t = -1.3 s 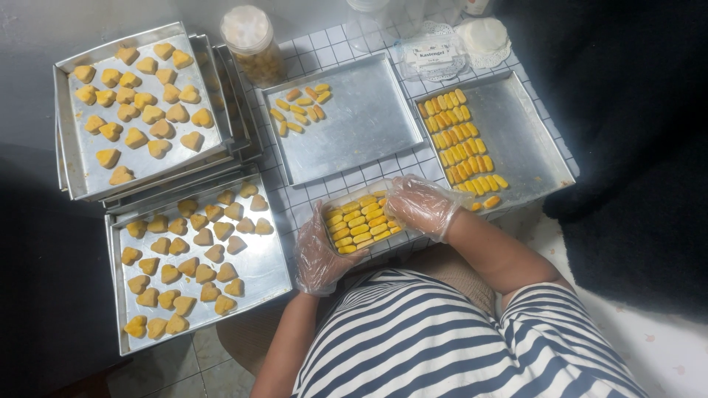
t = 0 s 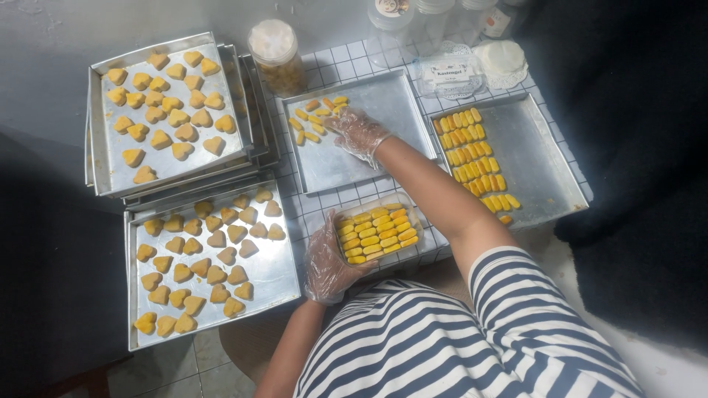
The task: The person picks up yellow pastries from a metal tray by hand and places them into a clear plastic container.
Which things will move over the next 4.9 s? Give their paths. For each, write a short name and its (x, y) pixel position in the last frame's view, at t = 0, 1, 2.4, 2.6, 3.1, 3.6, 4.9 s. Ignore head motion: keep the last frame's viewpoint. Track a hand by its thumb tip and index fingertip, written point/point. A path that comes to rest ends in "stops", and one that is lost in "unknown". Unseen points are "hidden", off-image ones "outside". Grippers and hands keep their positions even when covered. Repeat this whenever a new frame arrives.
yellow oblong pastry: hidden (395, 156) (400, 155) (400, 155) (400, 155) (400, 155) (401, 188)
right hand: (337, 143)/(324, 125) (398, 162)/(390, 150) (401, 225)/(399, 219) (400, 223)/(403, 221) (400, 227)/(405, 226) (393, 206)/(395, 203) (403, 192)/(392, 182)

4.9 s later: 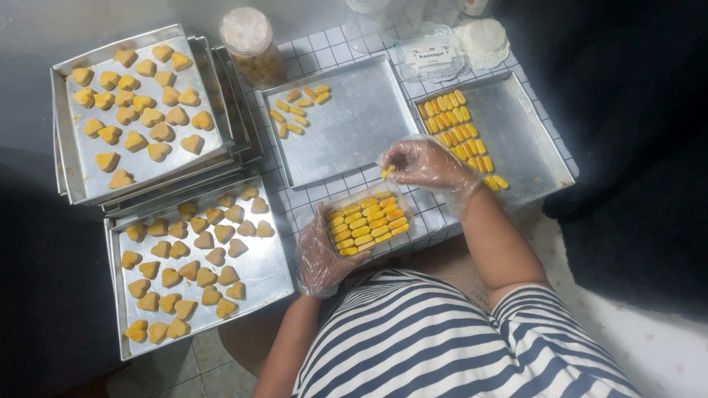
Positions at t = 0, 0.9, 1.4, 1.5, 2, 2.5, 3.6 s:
yellow oblong pastry: (322, 98) (322, 98) (322, 98) (322, 98) (322, 98) (323, 97) (384, 195)
right hand: (390, 175)/(379, 166) (391, 206)/(396, 202) (387, 202)/(393, 202) (385, 196)/(395, 197) (338, 121)/(338, 104) (334, 113)/(322, 92) (386, 194)/(385, 184)

